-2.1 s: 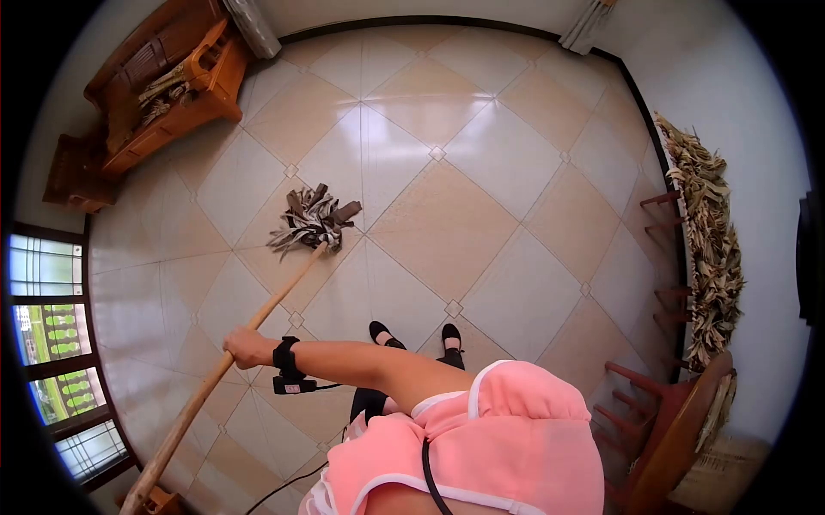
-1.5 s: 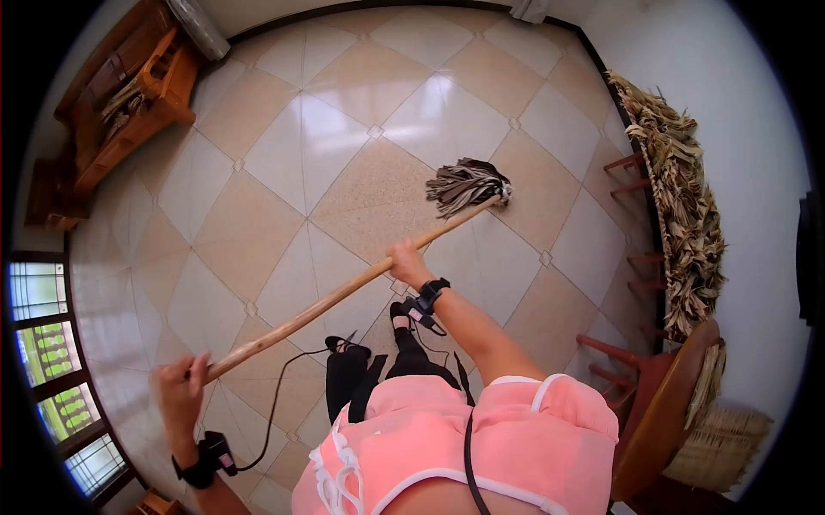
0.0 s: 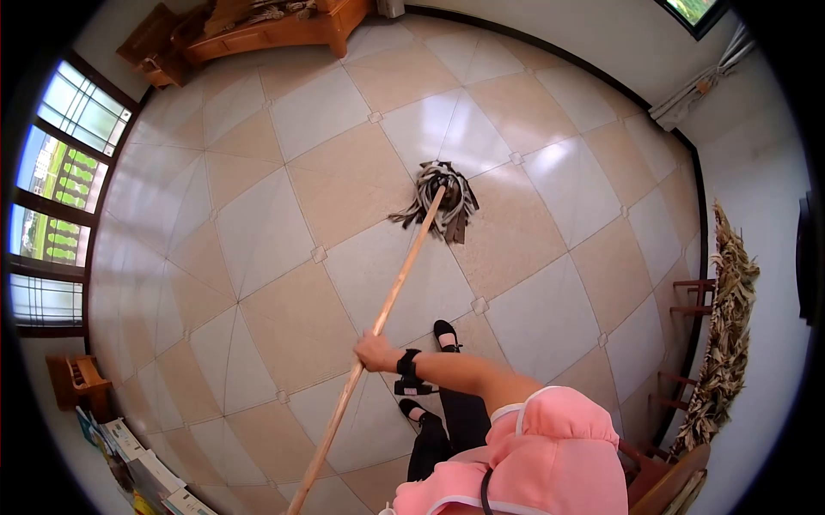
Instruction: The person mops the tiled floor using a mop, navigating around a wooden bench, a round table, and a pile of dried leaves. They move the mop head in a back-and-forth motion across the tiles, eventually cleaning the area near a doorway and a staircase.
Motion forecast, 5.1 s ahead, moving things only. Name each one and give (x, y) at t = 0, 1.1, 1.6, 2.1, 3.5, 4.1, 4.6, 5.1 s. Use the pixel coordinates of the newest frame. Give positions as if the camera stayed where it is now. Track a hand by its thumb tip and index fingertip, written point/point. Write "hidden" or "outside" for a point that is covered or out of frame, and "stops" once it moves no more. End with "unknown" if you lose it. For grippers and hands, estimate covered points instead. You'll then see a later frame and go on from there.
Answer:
wooden-handled rag mop: (389, 301) hidden hidden (385, 140) outside hidden hidden outside

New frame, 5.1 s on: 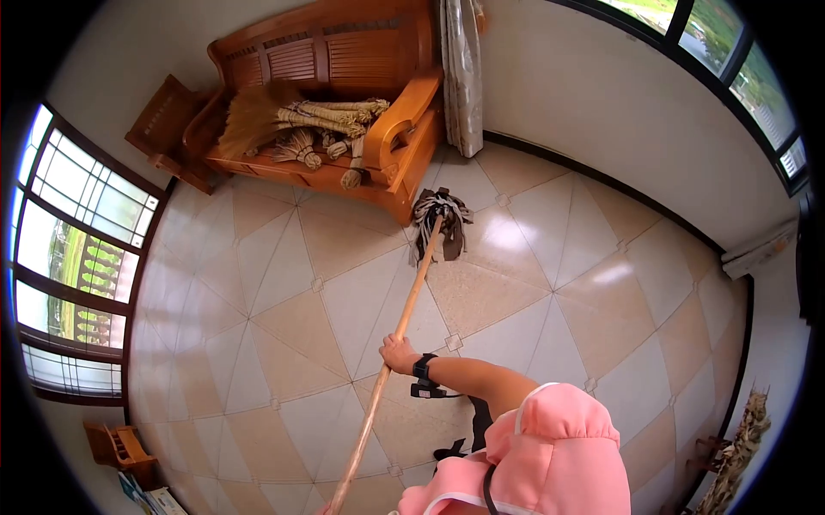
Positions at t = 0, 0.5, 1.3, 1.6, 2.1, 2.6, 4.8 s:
wooden-handled rag mop: (404, 322) (418, 219) (405, 134) (439, 139) (425, 133) (432, 108) (454, 208)
left hand: (336, 498)/(345, 514) (371, 367)/(367, 355) (279, 196)/(274, 193) (331, 146)/(323, 144) (332, 135)/(327, 132) (359, 99)/(351, 95) (324, 369)/(322, 359)
right hand: (391, 347)/(391, 345) (405, 269)/(401, 264) (390, 185)/(392, 185) (449, 169)/(450, 166) (430, 168)/(432, 166) (428, 145)/(427, 145) (436, 250)/(436, 248)

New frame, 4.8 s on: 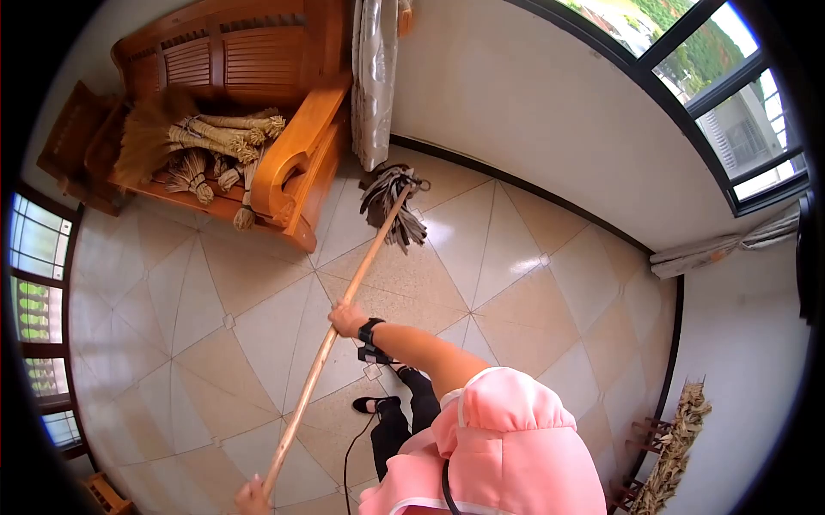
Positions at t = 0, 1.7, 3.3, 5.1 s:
wooden-handled rag mop: (353, 287) hidden (301, 473) outside

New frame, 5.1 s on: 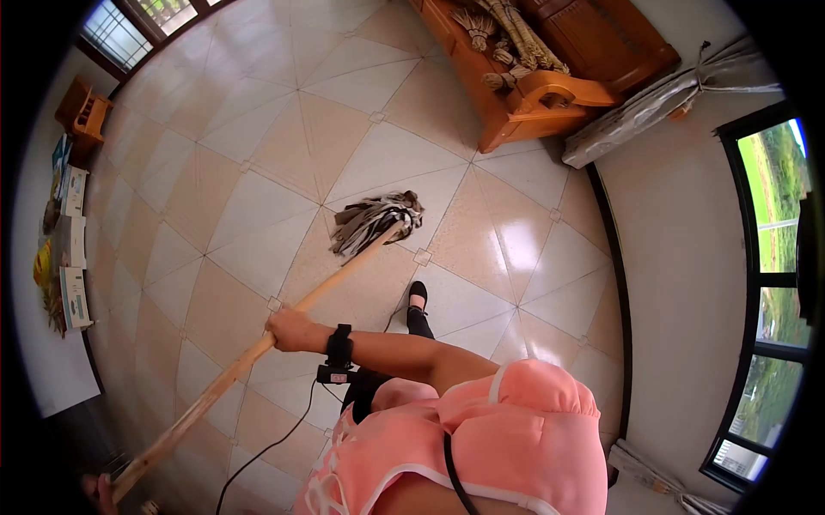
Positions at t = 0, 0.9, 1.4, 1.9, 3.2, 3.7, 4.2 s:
wooden-handled rag mop: (309, 300) (398, 304) (393, 291) (389, 278) (469, 288) (351, 362) (262, 410)
left hand: (106, 475)/(110, 491) (165, 437)/(160, 443) unknown
right hand: (279, 337)/(280, 334) (352, 325)/(355, 324) unknown

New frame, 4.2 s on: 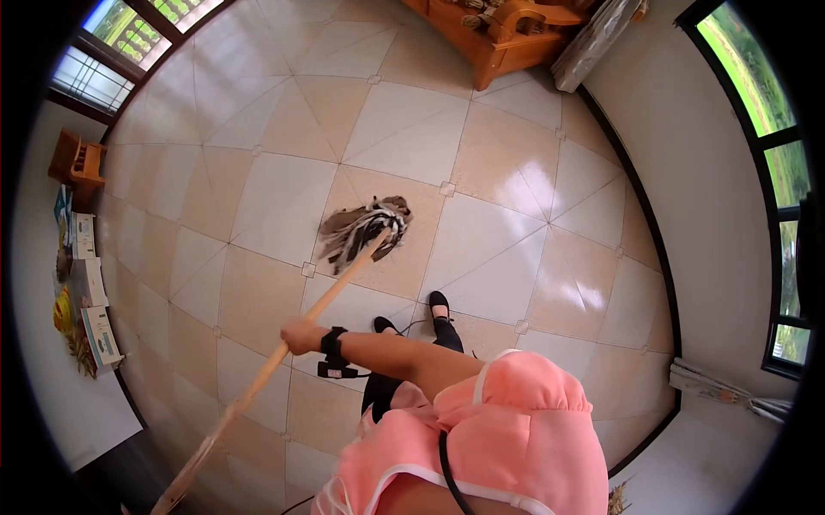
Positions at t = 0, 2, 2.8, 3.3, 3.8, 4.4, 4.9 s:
wooden-handled rag mop: (318, 306) (272, 295) (287, 367) (334, 386) (384, 402) (438, 415) (317, 487)
left hand: (124, 506)/outside (166, 492)/(178, 510) (181, 474)/(184, 490) unknown
right hand: (293, 345)/(293, 343) (276, 328)/(273, 327) (327, 340)/(328, 339) unknown

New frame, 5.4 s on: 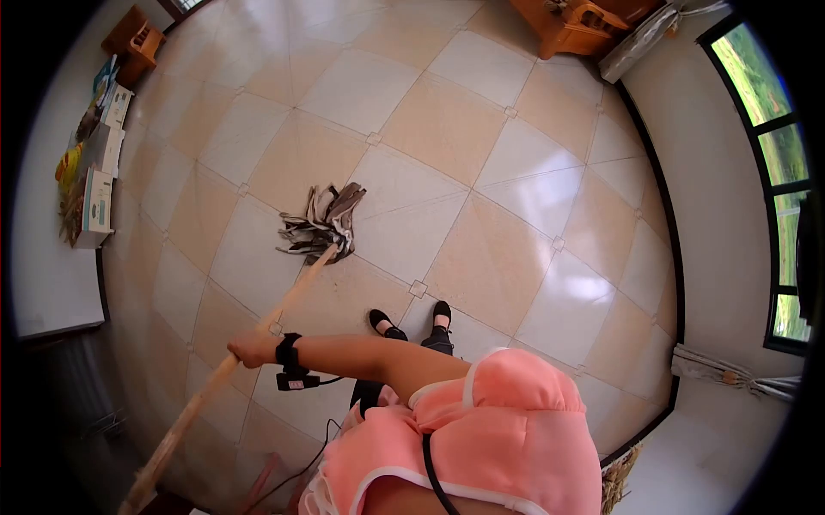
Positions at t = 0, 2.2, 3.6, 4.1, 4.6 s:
wooden-handled rag mop: (272, 318) (319, 331) hidden hidden (407, 484)
right hand: (245, 354)/(241, 352) (281, 296)/(280, 293) unknown

